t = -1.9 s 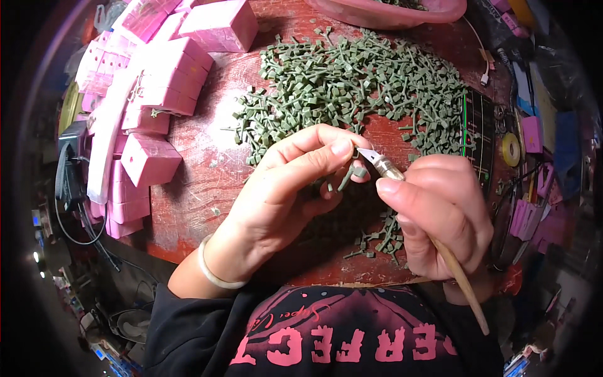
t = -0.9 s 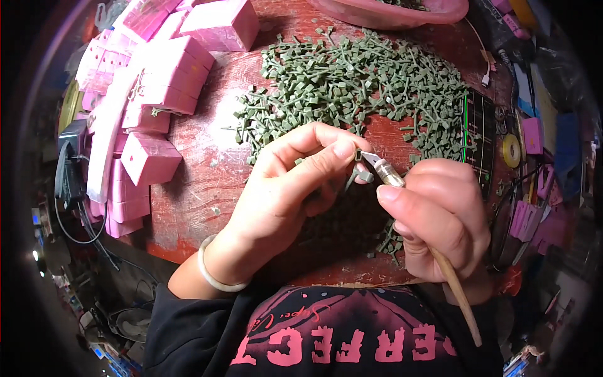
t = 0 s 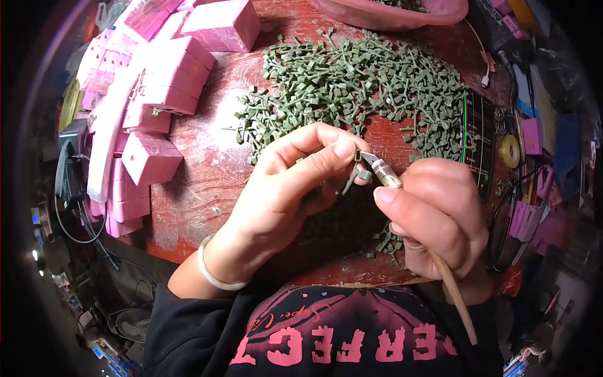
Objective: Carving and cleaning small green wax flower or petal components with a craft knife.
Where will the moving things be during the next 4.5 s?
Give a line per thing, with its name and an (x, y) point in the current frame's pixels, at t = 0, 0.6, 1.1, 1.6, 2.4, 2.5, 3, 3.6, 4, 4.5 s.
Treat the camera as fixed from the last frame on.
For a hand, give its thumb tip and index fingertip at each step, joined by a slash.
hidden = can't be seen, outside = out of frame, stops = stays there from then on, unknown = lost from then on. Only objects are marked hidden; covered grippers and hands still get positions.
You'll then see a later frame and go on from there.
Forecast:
wooden-handled craft knife: (427, 240) (447, 228) (459, 220) (464, 215) (418, 191) (419, 194) (450, 168) (482, 169) (392, 170) (437, 174)
bunch of green wax pieces: (309, 179) (321, 187) (314, 170) (313, 170) (316, 171) (318, 171) (330, 176) (329, 177) (319, 172) (320, 175)
green wax stem piece: (355, 172) (358, 175) (362, 182) (363, 184) (375, 180) (381, 177) (390, 178) (388, 178) hidden hidden
left hand: (343, 143)/(358, 149) (345, 148)/(359, 154) (354, 154)/(366, 162) (358, 157)/(368, 166) (360, 153)/(367, 156) (367, 154)/(370, 153) (372, 190)/(372, 162) (378, 197)/(382, 157) (324, 126)/(342, 154) (338, 136)/(354, 141)
right hand: (380, 212)/(386, 193) (418, 221)/(407, 190) (433, 222)/(416, 190) (443, 222)/(421, 188) (381, 190)/(395, 166) (383, 184)/(398, 160) (431, 155)/(422, 118) (480, 162)/(436, 153) (387, 179)/(382, 156) (409, 168)/(417, 147)

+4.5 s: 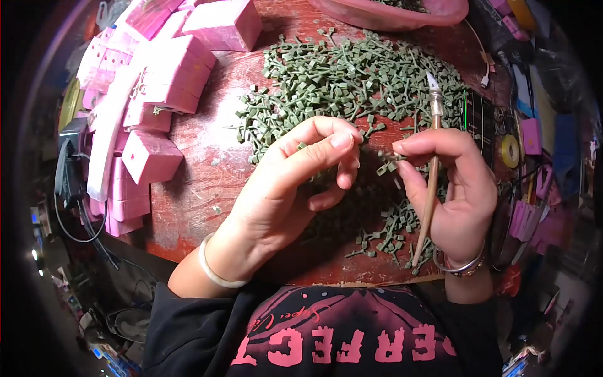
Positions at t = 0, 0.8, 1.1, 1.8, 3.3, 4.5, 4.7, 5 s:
wooden-handled craft knife: (433, 171) (454, 163) (469, 158) (468, 177) (430, 167) (434, 163) (388, 161) (423, 164)
bunch of green wax pieces: (318, 172) (323, 159) (322, 158) (321, 170) (335, 181) (327, 183) (320, 177) (320, 161)
green wax stem piece: (389, 164) (367, 151) (366, 149) (368, 161) (380, 178) hidden hidden hidden
green wax stem piece: hidden hidden hidden hidden hidden hidden (361, 140) (384, 144)
left hand: (336, 134)/(352, 139) (361, 161)/(369, 135) (359, 161)/(368, 137) (376, 181)/(376, 154) (385, 199)/(369, 167) (340, 144)/(345, 154) (330, 137)/(330, 162) (356, 158)/(354, 156)
right hand: (406, 166)/(414, 144) (505, 168)/(420, 127) (445, 151)/(429, 135) (446, 184)/(418, 167) (395, 165)/(393, 149) (406, 144)/(404, 129) (392, 161)/(378, 142) (400, 153)/(407, 138)

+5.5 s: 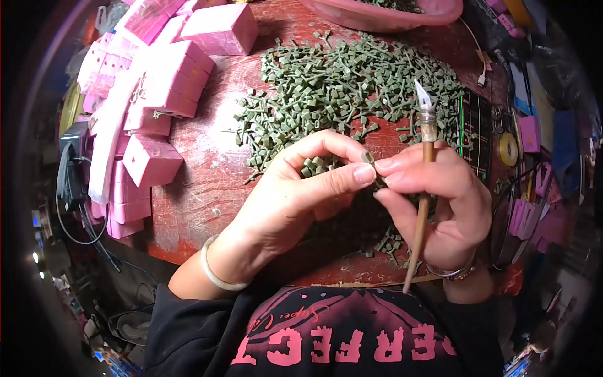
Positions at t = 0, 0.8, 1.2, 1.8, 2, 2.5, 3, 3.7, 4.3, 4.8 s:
wooden-handled craft knife: (426, 186) (465, 170) (468, 164) (432, 177) (442, 172) (473, 176) (468, 171) (466, 185) (429, 223) (394, 160)
bunch of green wax pieces: (320, 168) (319, 163) (318, 164) (331, 179) (325, 170) (314, 166) (307, 167) (317, 169) (317, 160) (315, 174)
green wax stem piece: (373, 170) (368, 170) (367, 168) (376, 181) (375, 171) (359, 161) (355, 159) (356, 155) (356, 158) hidden
left hand: (363, 170)/(361, 162) (358, 170)/(358, 142) (357, 168)/(357, 142) (380, 197)/(374, 172) (367, 183)/(363, 153) (361, 182)/(361, 153) (359, 177)/(361, 153) (341, 148)/(357, 140) (342, 154)/(357, 131) (328, 136)/(340, 143)
right hand: (387, 191)/(405, 177) (440, 167)/(427, 146) (448, 155)/(429, 142) (397, 171)/(399, 142) (411, 153)/(407, 129) (471, 178)/(440, 156) (462, 163)/(434, 158) (454, 177)/(432, 150) (404, 201)/(397, 174) (386, 155)/(373, 134)

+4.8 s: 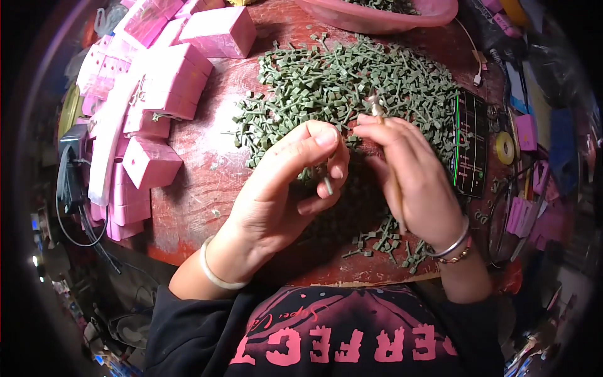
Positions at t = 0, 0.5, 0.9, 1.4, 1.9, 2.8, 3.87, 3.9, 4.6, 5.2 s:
wooden-handled craft knife: (391, 160) (409, 165) (447, 165) (458, 157) (478, 180) (474, 185) (467, 192) (468, 192) (426, 166) (428, 163)
bunch of green wax pieces: (314, 173) (317, 177) (318, 171) (317, 163) (320, 163) (322, 163) (319, 167) (319, 167) (321, 165) (329, 171)
green wax stem piece: (353, 142) (370, 144) (381, 154) (365, 165) (359, 171) (357, 179) (357, 189) (358, 189) (363, 184) (378, 171)
left hand: (326, 136)/(338, 143) (332, 136)/(340, 147) (342, 144)/(343, 161) (362, 168)/(359, 155) (346, 153)/(358, 152) (349, 163)/(372, 156) (355, 171)/(369, 167) (355, 171)/(369, 167) (359, 165)/(361, 158) (368, 176)/(365, 161)
right hand: (383, 155)/(370, 135) (396, 155)/(395, 141) (405, 157)/(420, 139) (486, 153)/(425, 141) (485, 169)/(448, 158) (458, 190)/(452, 165) (438, 196)/(435, 176) (435, 197)/(434, 178) (398, 164)/(394, 145) (389, 177)/(393, 155)

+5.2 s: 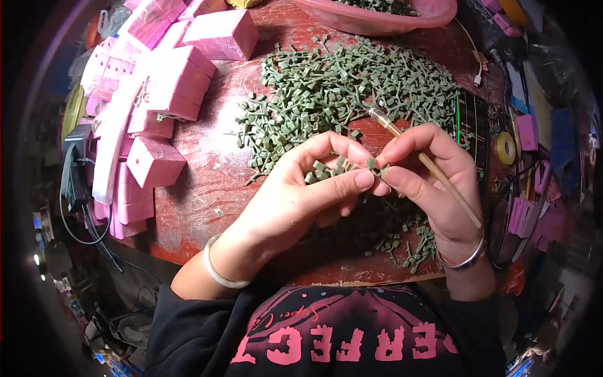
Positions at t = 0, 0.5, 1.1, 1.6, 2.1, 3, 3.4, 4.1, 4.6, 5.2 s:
wooden-handled craft knife: (427, 162) (428, 165) (456, 158) (387, 166) (391, 163) (416, 179) (446, 164) (449, 183) (464, 161) (459, 158)
bunch of green wax pieces: (329, 171) (317, 160) (314, 166) (308, 166) (305, 170) (324, 181) (312, 160) (311, 157) (311, 158) (321, 158)
green wax stem piece: (376, 170) (360, 154) (363, 158) hidden hidden hidden hidden hidden hidden hidden
green wax stem piece: hidden (354, 133) (354, 133) (350, 137) (372, 148) (362, 171) (356, 162) (346, 147) (349, 149) (353, 158)
left hand: (368, 176)/(365, 161) (355, 164)/(362, 137) (361, 171)/(364, 153) (313, 129)/(334, 130) (310, 126)/(326, 146) (349, 156)/(352, 166) (352, 166)/(347, 159) (342, 161)/(357, 135) (351, 163)/(355, 135) (346, 166)/(362, 135)
right hand: (388, 176)/(392, 155) (420, 165)/(404, 122) (425, 158)/(414, 145) (384, 164)/(371, 141) (398, 167)/(389, 155) (390, 179)/(399, 172) (428, 198)/(427, 160) (410, 170)/(420, 147) (422, 156)/(424, 132) (415, 159)/(419, 136)

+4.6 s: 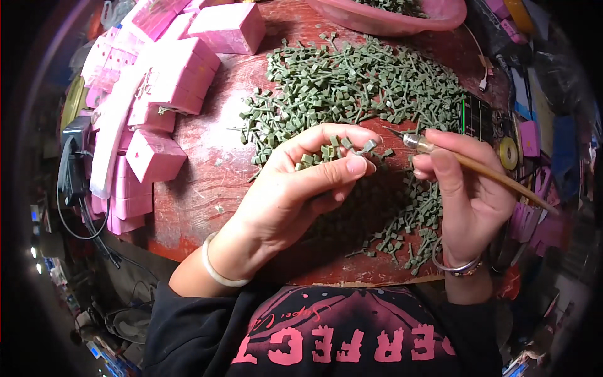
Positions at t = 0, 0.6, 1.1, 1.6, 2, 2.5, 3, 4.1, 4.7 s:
wooden-handled craft knife: (473, 166) (468, 163) (464, 169) (471, 163) (473, 186) (493, 162) (472, 198) (401, 166) (436, 176)
bunch of green wax pieces: (318, 156) (330, 158) (330, 159) (324, 162) (332, 167) (330, 165) (319, 158) (325, 178) (341, 183)
green wax stem piece: (360, 149) (364, 159) (364, 159) (365, 154) (372, 159) (379, 169) (364, 152) hidden hidden
green wax stem piece: (385, 155) (385, 155) (385, 155) (385, 155) (385, 155) (385, 155) (385, 155) (385, 159) (389, 184)
left hand: (360, 163)/(364, 135) (356, 166)/(371, 136) (356, 166)/(371, 137) (363, 166)/(364, 140) (357, 156)/(367, 156) (362, 165)/(367, 162) (359, 161)/(365, 136) (343, 140)/(351, 156) (365, 158)/(364, 173)
right hand: (431, 159)/(434, 135) (425, 162)/(429, 139) (420, 171)/(424, 150) (435, 163)/(435, 144) (447, 181)/(433, 152) (486, 149)/(457, 134) (426, 187)/(434, 166) (396, 168)/(393, 148) (400, 187)/(416, 161)

